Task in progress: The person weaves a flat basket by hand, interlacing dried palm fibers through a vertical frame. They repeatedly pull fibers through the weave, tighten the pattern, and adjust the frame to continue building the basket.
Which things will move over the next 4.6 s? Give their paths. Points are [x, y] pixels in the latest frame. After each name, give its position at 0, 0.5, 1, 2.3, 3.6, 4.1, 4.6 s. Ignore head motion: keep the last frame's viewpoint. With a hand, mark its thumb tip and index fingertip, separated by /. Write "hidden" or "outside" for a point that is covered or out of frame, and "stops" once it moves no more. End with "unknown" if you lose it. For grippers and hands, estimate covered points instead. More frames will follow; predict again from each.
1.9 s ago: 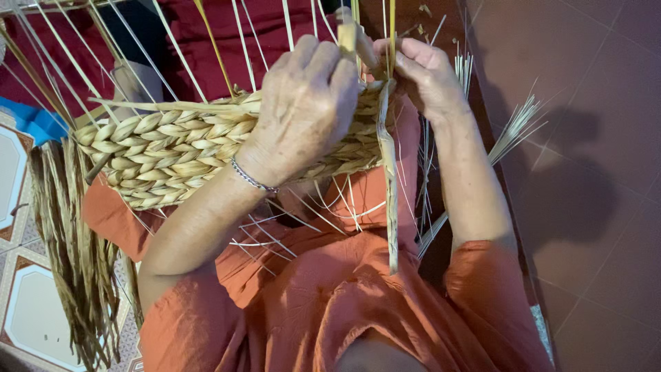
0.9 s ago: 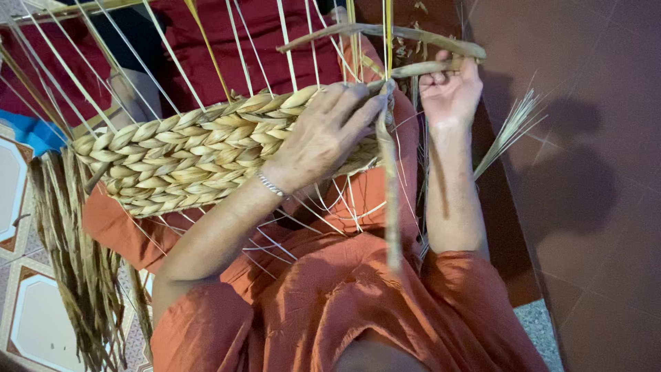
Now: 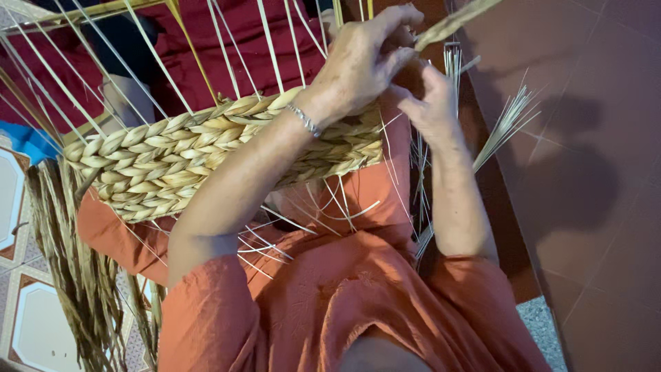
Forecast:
dried fiber strand with blunt end: [408, 62] [402, 35] [355, 34] [319, 35] [271, 89] [333, 10] hidden
tapered yellowish fiber strand: [452, 23] [438, 35] [419, 38] [402, 28] [412, 34] [381, 56] hidden
left hand: [410, 53]/[417, 18] [344, 73]/[347, 65] [362, 54]/outside [334, 46]/[326, 41] [306, 85]/[285, 76] [335, 44]/[317, 10] [344, 44]/[336, 9]
right hand: [390, 90]/[394, 64] [391, 75]/[390, 62] [389, 62]/[384, 48] [378, 41]/[380, 37] [409, 41]/[412, 37] [376, 44]/[370, 23] [385, 46]/[372, 39]

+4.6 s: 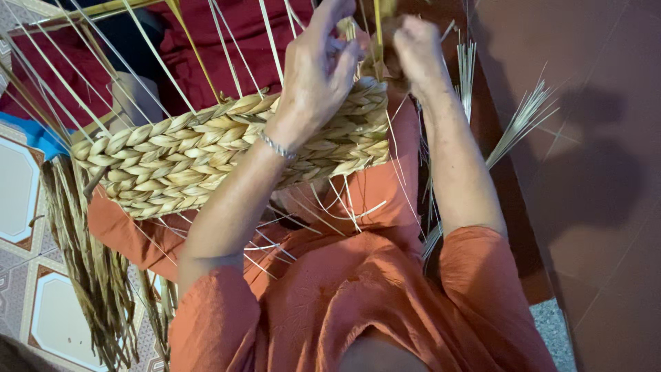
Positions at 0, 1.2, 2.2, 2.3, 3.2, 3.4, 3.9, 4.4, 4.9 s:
tapered yellowish fiber strand: hidden hidden hidden hidden [391, 78] [430, 51] [454, 34] [408, 67] hidden
left hand: [350, 39]/[342, 1] [344, 101]/[355, 59] [360, 90]/[360, 86] [363, 85]/[359, 88] [358, 84]/[349, 86] [358, 80]/[356, 71] [327, 177]/[343, 162] [345, 165]/[359, 151] [341, 90]/[350, 75]
right hand: [395, 36]/[381, 29] [389, 100]/[368, 68] [369, 91]/[383, 77] [376, 97]/[382, 88] [410, 88]/[411, 82] [431, 46]/[427, 33] [493, 12]/[489, 13] [423, 70]/[419, 45] [374, 81]/[373, 73]

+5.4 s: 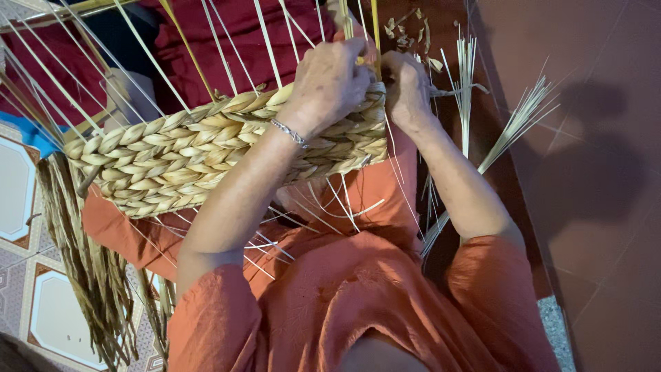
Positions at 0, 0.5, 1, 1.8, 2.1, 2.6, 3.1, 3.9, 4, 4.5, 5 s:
dried fiber strand with blunt end: hidden hidden hidden hidden hidden hidden hidden [467, 73] [484, 83] [301, 113] [305, 115]
left hand: [358, 65]/[364, 54] [358, 61]/[362, 38] [360, 70]/[367, 19] [375, 77]/[375, 67] [368, 80]/[374, 75] [374, 77]/[377, 68] [376, 79]/[380, 71] [368, 71]/[381, 50] [361, 86]/[373, 56] [348, 94]/[363, 84] [329, 110]/[337, 92]
right hand: [376, 80]/[378, 68] [370, 76]/[367, 62] [381, 66]/[365, 43] [394, 47]/[396, 31] [382, 58]/[368, 52] [378, 27]/[381, 0] [375, 50]/[384, 48] [527, 67]/[517, 75] [552, 78]/[543, 79] [402, 82]/[394, 85] [397, 47]/[393, 53]

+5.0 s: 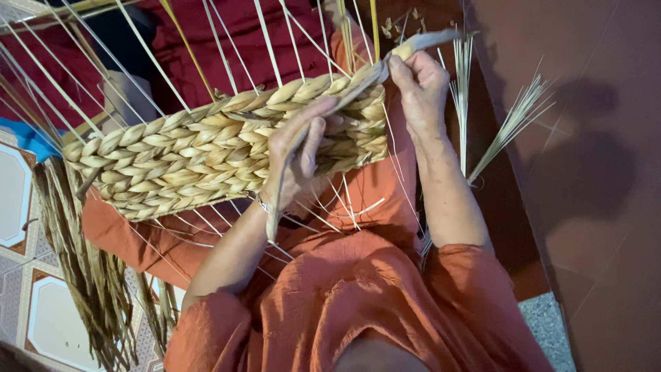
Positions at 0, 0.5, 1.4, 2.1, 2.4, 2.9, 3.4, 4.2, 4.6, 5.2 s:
woven basket on stick frame: [223, 150] [222, 159] [234, 152] [239, 157] [233, 158] [218, 160] [223, 153] stops
dried fiber strand with blunt end: [302, 126] [330, 158] [330, 158] [330, 158] [330, 158] [363, 177] [322, 93] [298, 97] [303, 111] [276, 126]
tapered yellowish fiber strand: hidden hidden hidden hidden hidden [311, 161] [297, 185] [297, 185] [297, 185] [294, 151]
left hand: [324, 121]/[333, 104] [328, 82]/[341, 63] [352, 68]/[363, 59] [381, 71]/[383, 54] [371, 137]/[362, 135] [277, 209]/[284, 187] [329, 86]/[317, 58] [289, 104]/[272, 84] [290, 125]/[284, 123] [292, 166]/[297, 149]
right hand: [392, 59]/[389, 64] [382, 74]/[387, 59] [399, 79]/[392, 76] [399, 77]/[397, 69] [393, 82]/[398, 68] [364, 80]/[348, 76] [377, 67]/[365, 53] [342, 76]/[337, 69] [361, 50]/[364, 55] [339, 63]/[331, 59]

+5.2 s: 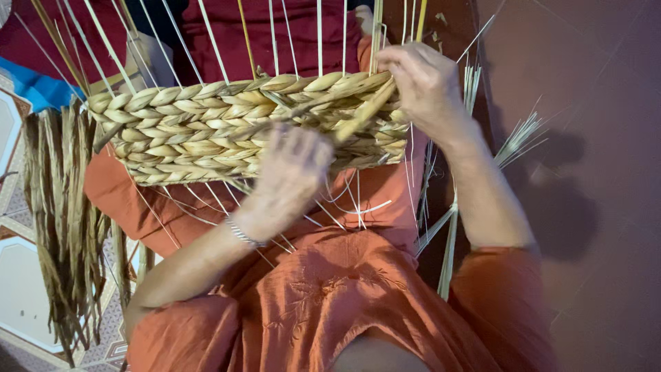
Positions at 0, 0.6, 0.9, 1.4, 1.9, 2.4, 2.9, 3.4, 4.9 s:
dried fiber strand with blunt end: [305, 107] [305, 107] [307, 106] [312, 103] [316, 99] [311, 58] [319, 41] [318, 86] hidden
tapered yellowish fiber strand: [346, 129] [322, 31] [333, 64] [321, 67] [216, 151] [188, 161] [304, 156] [288, 150] [286, 49]
left hand: [311, 150]/[321, 134] [352, 81]/[361, 50] [364, 50]/[360, 31] [309, 86]/[310, 43] [287, 132]/[303, 101] [306, 78]/[301, 46] [341, 78]/[354, 88] [299, 90]/[288, 91] [322, 107]/[308, 66]
right hand: [386, 57]/[380, 51] [399, 70]/[398, 66] [405, 65]/[397, 55] [384, 75]/[378, 70] [381, 53]/[394, 32] [375, 72]/[368, 66] [377, 58]/[369, 51] [359, 56]/[360, 62] [343, 74]/[342, 70]

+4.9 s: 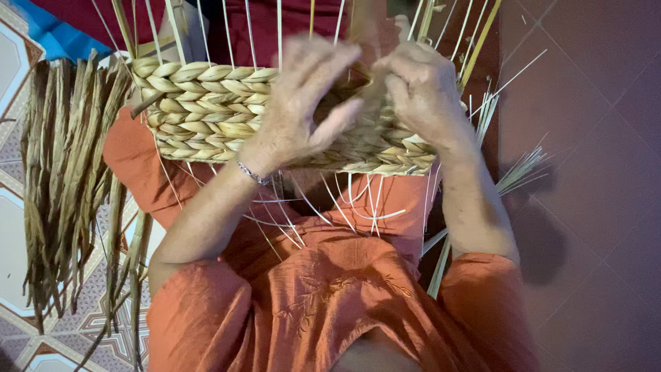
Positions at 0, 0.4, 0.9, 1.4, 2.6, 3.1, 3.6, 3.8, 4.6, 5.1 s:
woven basket on stick frame: [284, 117] [289, 119] [288, 116] [286, 118] [287, 121] [308, 113] [299, 113] [280, 111] [303, 109] [297, 112]
dried fiber strand with blunt end: hidden [335, 124] [344, 110] [334, 102] hidden [316, 57] stops
tapered yellowish fiber strand: [364, 36] [370, 28] [244, 107] [278, 93] [309, 125] [317, 133] [312, 135] [303, 123] [209, 170] [194, 147]
long olive-brown fiber strand: hidden hidden hidden hidden hidden hidden hidden [145, 60] [187, 83] [179, 96]
left hand: [358, 102]/[353, 59] [362, 81]/[346, 32] [283, 80]/[305, 95] [275, 49]/[289, 52] [311, 75]/[293, 70] unknown
right hand: [382, 73]/[381, 69] [381, 81]/[381, 77] [381, 59]/[389, 62] [372, 86]/[361, 70] [370, 60]/[369, 61] [394, 57]/[389, 47] [386, 57]/[385, 49] [373, 50]/[375, 42] [381, 52]/[381, 50] [355, 51]/[345, 47]

